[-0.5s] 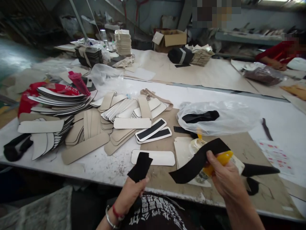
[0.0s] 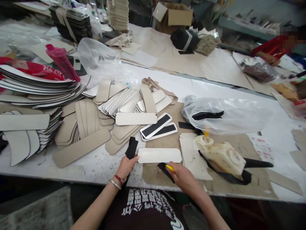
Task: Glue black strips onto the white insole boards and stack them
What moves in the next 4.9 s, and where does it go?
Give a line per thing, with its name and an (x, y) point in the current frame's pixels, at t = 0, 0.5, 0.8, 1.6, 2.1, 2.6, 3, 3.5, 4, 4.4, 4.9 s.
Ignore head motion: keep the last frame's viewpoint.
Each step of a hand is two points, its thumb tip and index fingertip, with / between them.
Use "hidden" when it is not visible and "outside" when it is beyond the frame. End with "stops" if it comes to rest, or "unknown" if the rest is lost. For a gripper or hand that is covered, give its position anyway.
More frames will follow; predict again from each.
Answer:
yellow-handled glue brush: (171, 169) (146, 153) (145, 152) (178, 153) (179, 150) (179, 149) (179, 150) (186, 151) (188, 164) (189, 166) (195, 167)
bunch of black strips: (131, 149) (133, 146) (133, 146) (136, 146) (136, 146) (135, 146) (136, 146) (136, 146) (129, 148) (124, 149) (129, 161)
white insole board: (159, 155) (159, 155) (159, 155) (159, 155) (159, 155) (159, 155) (159, 155) (160, 153) (159, 157) (156, 160) (162, 165)
black strip: (166, 171) (144, 156) (144, 156) (157, 155) (157, 154) (156, 155) (156, 154) (159, 153) (158, 157) (155, 160) (161, 164)
left hand: (139, 157)/(137, 157) (138, 155)/(137, 158) (138, 156)/(136, 158) (140, 153)/(138, 161) (141, 153)/(138, 163) (141, 153)/(138, 164) (141, 153)/(138, 163) (141, 153)/(138, 161) (138, 155)/(133, 159) (137, 157)/(131, 157) (143, 168)/(137, 173)
right hand: (169, 169)/(168, 171) (144, 154)/(147, 155) (144, 153)/(146, 154) (177, 154)/(178, 156) (175, 151)/(177, 151) (175, 151)/(176, 152) (175, 151)/(178, 152) (181, 148)/(182, 154) (178, 156)/(182, 162) (179, 161)/(180, 164) (186, 162)/(186, 165)

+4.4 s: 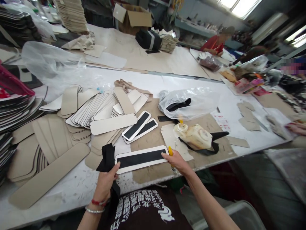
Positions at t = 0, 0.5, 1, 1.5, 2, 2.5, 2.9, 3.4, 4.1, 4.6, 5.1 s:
yellow-handled glue brush: (171, 155) (176, 154) (167, 155) (155, 149) (156, 118) (156, 117) (136, 118) (163, 148) (140, 162) (152, 161) (184, 155)
bunch of black strips: (107, 159) (113, 170) (93, 193) (89, 169) (110, 143) (112, 141) (102, 155) (95, 165) (111, 166) (111, 163) (109, 164)
white insole board: (142, 159) (150, 162) (140, 166) (127, 156) (137, 133) (140, 130) stops
black strip: (142, 159) (149, 162) (139, 166) (127, 156) (137, 133) (140, 131) stops
white insole board: (113, 124) (113, 124) (113, 124) (113, 124) (113, 124) (113, 124) (113, 125) (134, 156) (142, 160) (138, 160) (139, 159)
left hand: (121, 163)/(116, 165) (129, 171)/(124, 179) (112, 186)/(114, 194) (105, 167)/(104, 179) (125, 143)/(125, 149) (126, 138)/(126, 145) (115, 151)/(117, 158) (110, 167)/(108, 180) (119, 170)/(120, 180) stops
right hand: (162, 153)/(164, 155) (168, 152)/(170, 155) (159, 148)/(162, 153) (147, 140)/(151, 145) (153, 117)/(153, 120) (153, 116)/(156, 117) (132, 120)/(135, 122) (156, 149)/(158, 152) (139, 157)/(138, 159) (150, 160)/(150, 159) (182, 153)/(182, 151)

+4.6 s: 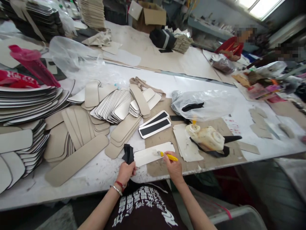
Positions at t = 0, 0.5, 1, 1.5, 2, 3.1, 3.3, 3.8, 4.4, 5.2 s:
yellow-handled glue brush: (167, 156) (200, 153) (195, 139) (205, 137) (202, 125) (216, 140) (183, 147) (154, 156) (175, 153) (178, 154)
bunch of black strips: (128, 155) (127, 155) (126, 154) (126, 155) hidden (128, 153) (127, 153) (127, 154) (126, 155) (119, 161)
right hand: (165, 155)/(165, 155) (198, 152)/(197, 149) (195, 140)/(192, 137) (203, 137)/(200, 133) (201, 124)/(199, 126) (210, 135)/(210, 137) (184, 146)/(183, 145) (155, 156)/(153, 155) (175, 153)/(174, 151) (172, 153)/(169, 153)

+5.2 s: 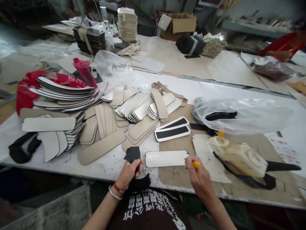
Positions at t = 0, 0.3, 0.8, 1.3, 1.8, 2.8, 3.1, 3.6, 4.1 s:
yellow-handled glue brush: (195, 164) (161, 159) (178, 165) (197, 160) (154, 157) (186, 158) (187, 153) (185, 152) (190, 152)
bunch of black strips: (133, 156) (144, 156) (149, 157) (132, 158) (139, 153) (140, 151) stops
black strip: hidden (152, 153) (163, 158) (193, 167) (152, 161) (164, 160) (164, 157) stops
left hand: (140, 159)/(142, 165) (152, 164)/(152, 177) (160, 166)/(160, 170) (143, 164)/(139, 175) (145, 160)/(144, 165) (146, 159)/(146, 164) (147, 158)/(146, 166) stops
right hand: (188, 161)/(184, 161) (151, 161)/(156, 164) (170, 154)/(169, 156) (189, 162)/(190, 164) (152, 159)/(155, 159) (183, 159)/(184, 161) (183, 153)/(185, 155) (182, 153)/(184, 154) (187, 153)/(190, 154)

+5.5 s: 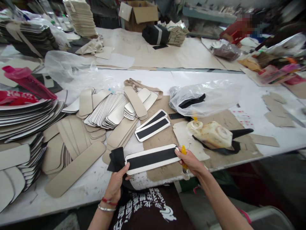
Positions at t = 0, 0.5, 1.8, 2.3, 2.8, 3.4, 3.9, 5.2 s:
yellow-handled glue brush: (184, 158) (186, 154) (137, 105) (139, 106) (149, 114) (174, 147) (155, 164) (168, 165)
bunch of black strips: (117, 160) (124, 155) hidden hidden (96, 152) (128, 153) hidden hidden
white insole board: (152, 158) (156, 152) (152, 128) stops
black strip: (152, 158) (156, 153) (152, 128) stops
small stack of beige-backed white insole boards: (135, 102) (135, 102) (134, 99) (135, 99) (141, 118) (152, 161) hidden hidden
left hand: (130, 163)/(130, 168) (134, 157)/(134, 163) unknown
right hand: (176, 151)/(179, 155) (178, 142)/(180, 146) (134, 110)/(140, 106) (139, 109)/(142, 107) (148, 117)/(150, 119) (170, 146)/(173, 146) (153, 160)/(153, 163) (168, 162)/(165, 159)

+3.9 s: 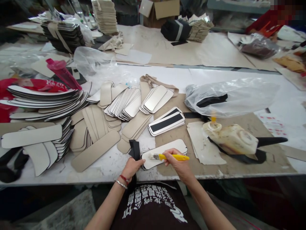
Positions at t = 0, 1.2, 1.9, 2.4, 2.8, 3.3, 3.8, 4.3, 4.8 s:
yellow-handled glue brush: (168, 157) (180, 160) (171, 162) (183, 162) (153, 153) (163, 151) (182, 146) (151, 152) (190, 136)
bunch of black strips: hidden hidden hidden (126, 151) (138, 155) (132, 155) (127, 156) (134, 157) (127, 156)
black strip: hidden hidden hidden hidden hidden hidden hidden (142, 150) (180, 141)
right hand: (167, 153)/(165, 156) (181, 157)/(177, 155) (168, 160)/(165, 157) (183, 152)/(179, 156) (144, 156)/(146, 159) (164, 144)/(159, 149) (173, 145)/(172, 150) (143, 154)/(149, 160) (176, 137)/(176, 140)

